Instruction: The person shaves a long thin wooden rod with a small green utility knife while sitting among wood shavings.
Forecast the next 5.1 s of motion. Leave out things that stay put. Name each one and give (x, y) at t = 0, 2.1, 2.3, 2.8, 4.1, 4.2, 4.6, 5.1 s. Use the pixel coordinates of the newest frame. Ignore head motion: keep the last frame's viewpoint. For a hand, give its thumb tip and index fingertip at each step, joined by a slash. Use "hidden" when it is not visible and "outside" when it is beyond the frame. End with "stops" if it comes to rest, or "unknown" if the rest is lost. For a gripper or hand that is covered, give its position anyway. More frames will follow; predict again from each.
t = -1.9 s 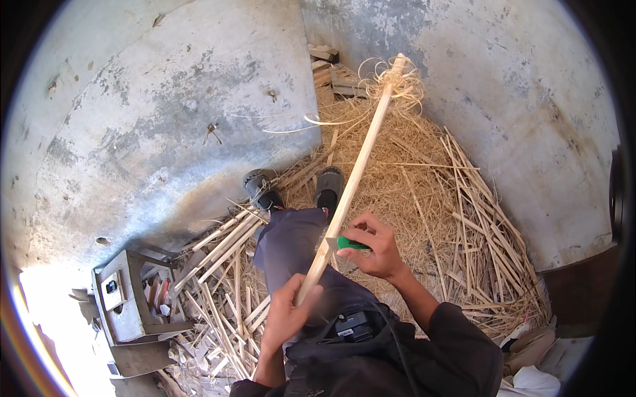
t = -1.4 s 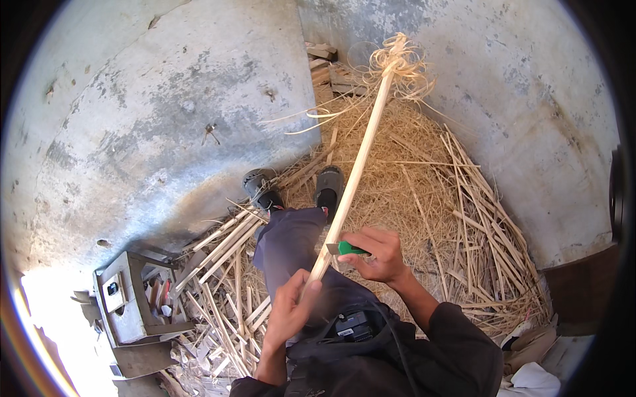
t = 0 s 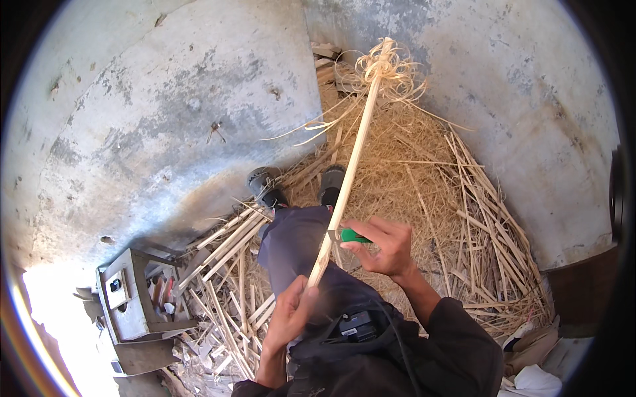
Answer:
long thin wooden rod: (353, 167) (367, 157) (365, 155) (364, 153) (381, 188) (387, 198) (343, 161) (355, 160)
small green utility knife: (350, 235) (366, 229) (355, 239) (356, 237) (410, 182) (428, 173) (369, 224) (346, 248)
left hand: (315, 290)/(314, 300) (330, 265)/(333, 271) (321, 257)/(336, 265) (322, 261)/(330, 250) (325, 287)/(333, 283) (322, 294)/(331, 290) (313, 273)/(322, 274) (321, 271)/(322, 268)
right hand: (343, 244)/(346, 224) (352, 235)/(350, 220) (342, 250)/(346, 232) (343, 247)/(348, 227) (398, 176)/(402, 169) (417, 163)/(417, 159) (357, 229)/(361, 217) (336, 259)/(341, 241)

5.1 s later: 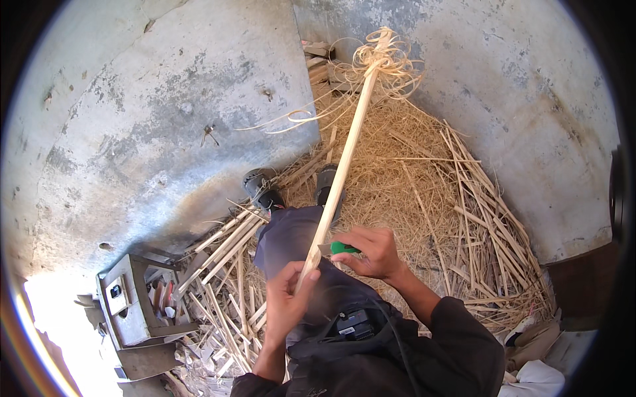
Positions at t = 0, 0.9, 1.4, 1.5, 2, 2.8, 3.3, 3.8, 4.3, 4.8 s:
long thin wooden rod: (347, 159) (344, 166) (346, 174) (346, 176) (358, 208) (348, 171) (343, 162) (341, 165) stops
small green utility knife: (340, 248) (346, 238) (359, 215) (360, 214) (406, 169) (343, 241) (338, 248) (349, 230) stops
left hand: (316, 272)/(317, 269) (316, 277)/(315, 278) (317, 283)/(317, 284) (317, 284)/(316, 284) (323, 304)/(322, 302) (312, 279)/(320, 282) (309, 275)/(321, 279) (310, 279)/(317, 285) (315, 281)/(318, 284) (313, 281)/(315, 292)
right hand: (330, 260)/(335, 241) (334, 248)/(342, 231) (345, 220)/(354, 207) (347, 219)/(355, 207) (388, 159)/(389, 158) (333, 251)/(338, 236) (325, 260)/(336, 243) (337, 238)/(347, 223) (336, 243)/(343, 225) (336, 236)/(345, 219)

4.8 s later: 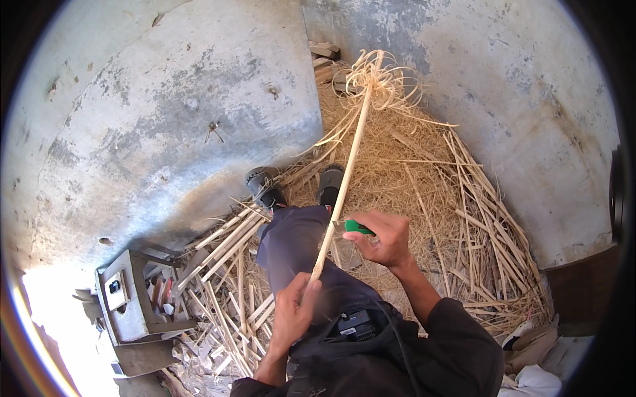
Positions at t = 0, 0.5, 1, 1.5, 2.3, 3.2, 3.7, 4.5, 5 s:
long thin wooden rod: (350, 169) (344, 169) (372, 203) (352, 171) (353, 169) (356, 171) (359, 161) (354, 164) (399, 216)
small green utility knife: (355, 227) (351, 222) (410, 174) (359, 229) (359, 229) (365, 225) (350, 243) (349, 240) (405, 168)
left hand: (317, 280)/(318, 290) (312, 280)/(315, 285) (325, 307)/(324, 307) (317, 283)/(318, 291) (318, 283)/(321, 291) (323, 283)/(319, 288) (318, 280)/(320, 287) (317, 278)/(312, 287) (336, 309)/(331, 308)
right hand: (341, 235)/(350, 219) (338, 231)/(346, 216) (397, 163)/(397, 167) (348, 237)/(354, 221) (346, 239)/(352, 221) (350, 234)/(356, 217) (338, 254)/(343, 235) (338, 248)/(345, 230) (394, 166)/(396, 168)

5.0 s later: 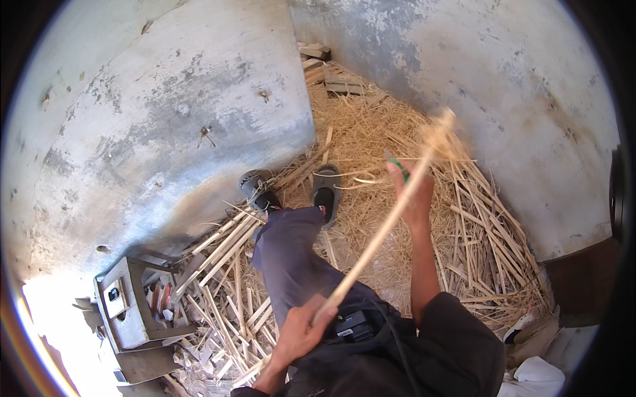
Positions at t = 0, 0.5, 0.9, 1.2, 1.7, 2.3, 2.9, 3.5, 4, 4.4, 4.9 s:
long thin wooden rod: (395, 215) (346, 164) (355, 163) (352, 163) (351, 172) (346, 174) (343, 176) (351, 196) (338, 193) (354, 191) (357, 183)
small green utility knife: (399, 167) (369, 218) (347, 241) (348, 240) (354, 229) (351, 227) (348, 222) (377, 186) (365, 180) (370, 183) (369, 201)
left hand: (334, 308)/(329, 308) (322, 278)/(320, 282) (322, 278)/(319, 279) (323, 280)/(317, 283) (322, 286)/(315, 290) (320, 287)/(312, 293) (314, 290)/(307, 294) (317, 303)/(310, 303) (309, 303)/(302, 307) (317, 296)/(313, 298) (321, 286)/(315, 280)
right hand: (389, 166)/(391, 167) (359, 219)/(362, 209) (335, 255)/(343, 238) (336, 250)/(344, 232) (341, 239)/(348, 222) (337, 236)/(345, 217) (336, 231)/(344, 212) (360, 192)/(367, 180) (348, 184)/(355, 171) (370, 192)/(360, 191) (346, 204)/(335, 198)

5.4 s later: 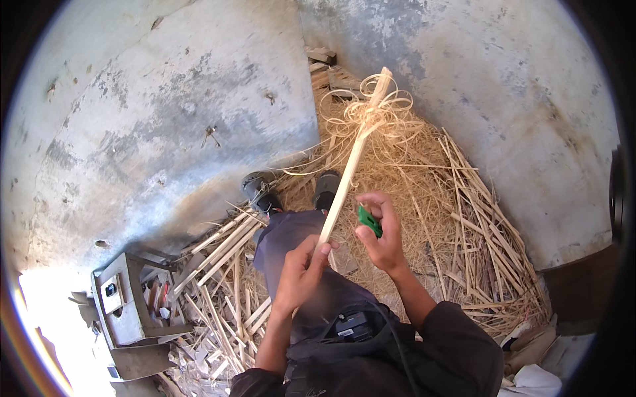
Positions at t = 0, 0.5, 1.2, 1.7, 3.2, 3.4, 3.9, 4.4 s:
long thin wooden rod: (348, 177) (355, 181) (349, 190) (340, 201) (330, 213) (328, 216) (323, 222) (304, 205)
small green utility knife: (368, 219) (349, 240) (355, 231) (362, 220) (364, 199) (367, 194) (358, 202) (349, 235)
left hand: (326, 245)/(334, 244) (324, 252)/(331, 252) (322, 258)/(316, 266) (315, 271)/(310, 279) (308, 281)/(303, 287) (307, 283)/(302, 289) (302, 287)/(299, 297) (295, 271)/(296, 278)
right hand: (354, 222)/(354, 208) (339, 249)/(346, 224) (343, 235)/(351, 219) (347, 225)/(357, 212) (351, 199)/(360, 188) (350, 194)/(360, 185) (349, 201)/(345, 192) (339, 239)/(341, 229)

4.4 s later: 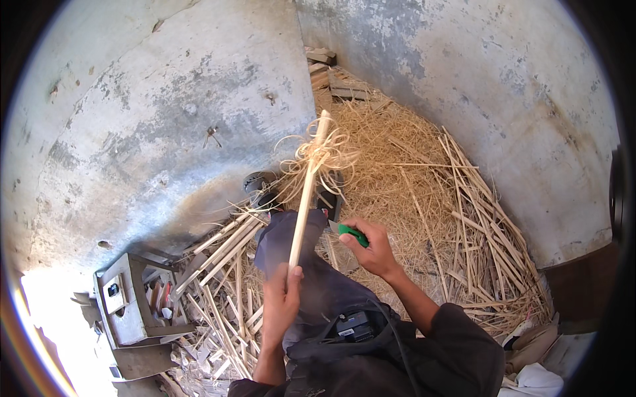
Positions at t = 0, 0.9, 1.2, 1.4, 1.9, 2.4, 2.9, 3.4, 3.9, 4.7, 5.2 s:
long thin wooden rod: (305, 203) (336, 206) (332, 201) (334, 202) (335, 202) (334, 221) (324, 207) (325, 199) (325, 199) (332, 219) (337, 221)
small green utility knife: (350, 232) (362, 216) (346, 232) (342, 236) (344, 231) (374, 202) (342, 235) (329, 255) (329, 252) (364, 204) (358, 194)
left hand: (296, 268)/(297, 276) (313, 278)/(317, 289) (312, 275)/(311, 286) (313, 274)/(310, 283) (313, 275)/(309, 281) (314, 286)/(308, 296) (308, 277)/(306, 289) (306, 272)/(313, 288) (306, 272)/(315, 287) (313, 282)/(315, 300) (313, 283)/(319, 300)
right hand: (340, 237)/(341, 227) (344, 223)/(352, 208) (333, 241)/(338, 222) (331, 246)/(337, 226) (333, 241)/(341, 221) (355, 201)/(362, 189) (331, 242)/(336, 230) (318, 265)/(326, 249) (319, 262)/(328, 245) (345, 207)/(355, 196) (359, 193)/(352, 202)

